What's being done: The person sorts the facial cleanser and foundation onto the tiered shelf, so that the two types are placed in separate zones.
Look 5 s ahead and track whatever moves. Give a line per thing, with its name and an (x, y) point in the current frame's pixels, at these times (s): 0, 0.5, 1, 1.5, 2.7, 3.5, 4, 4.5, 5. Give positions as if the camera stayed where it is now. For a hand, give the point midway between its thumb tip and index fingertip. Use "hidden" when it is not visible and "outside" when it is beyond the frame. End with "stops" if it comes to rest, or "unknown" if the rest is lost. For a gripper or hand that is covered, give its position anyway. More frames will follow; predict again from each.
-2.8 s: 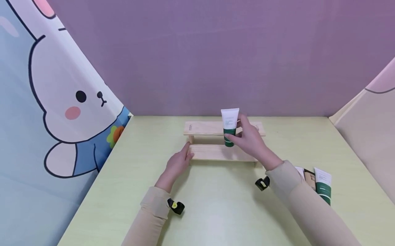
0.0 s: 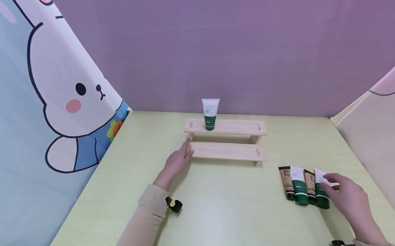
white and green facial cleanser tube: (322, 189) (322, 189) (322, 188) (322, 187) (315, 175) (294, 159) (276, 147) (257, 130) (241, 116)
right hand: (322, 181) (331, 179) unknown

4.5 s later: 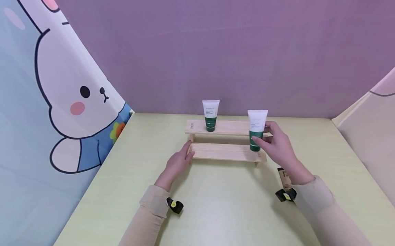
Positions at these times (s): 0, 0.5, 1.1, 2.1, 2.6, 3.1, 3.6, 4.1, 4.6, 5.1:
white and green facial cleanser tube: (257, 130) (240, 117) (230, 115) stops
white and green facial cleanser tube: (299, 185) (299, 185) (299, 185) (299, 185) (299, 185) (302, 185) (299, 184) (299, 184) (298, 184) (298, 175)
right hand: (255, 132) (240, 119) (230, 118) (267, 140) (284, 160) (296, 179) (297, 185) (297, 185) (296, 184) (295, 175)

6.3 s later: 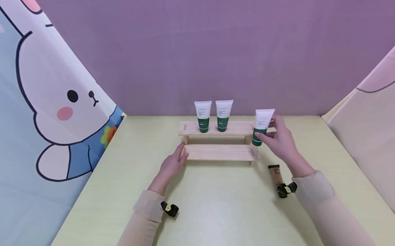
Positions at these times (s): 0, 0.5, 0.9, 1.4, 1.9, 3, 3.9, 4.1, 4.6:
white and green facial cleanser tube: (261, 127) (248, 117) (244, 116) stops
beige foundation tube with black cap: (277, 179) (277, 179) (277, 179) (277, 179) (277, 179) (276, 180) (275, 179) (275, 177) (271, 170)
right hand: (260, 126) (247, 117) (243, 116) (254, 126) (269, 155) (277, 178) (276, 178) (275, 176) (270, 170)

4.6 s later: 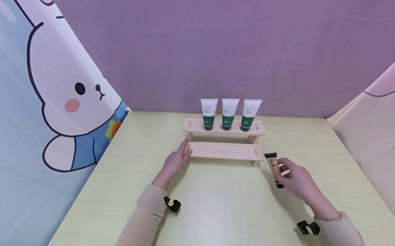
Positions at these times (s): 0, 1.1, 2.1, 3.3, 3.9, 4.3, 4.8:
beige foundation tube with black cap: (275, 169) (250, 151) (216, 140) stops
right hand: (274, 170) (249, 153) (214, 142) (258, 163) (299, 177) (306, 181) (299, 182)

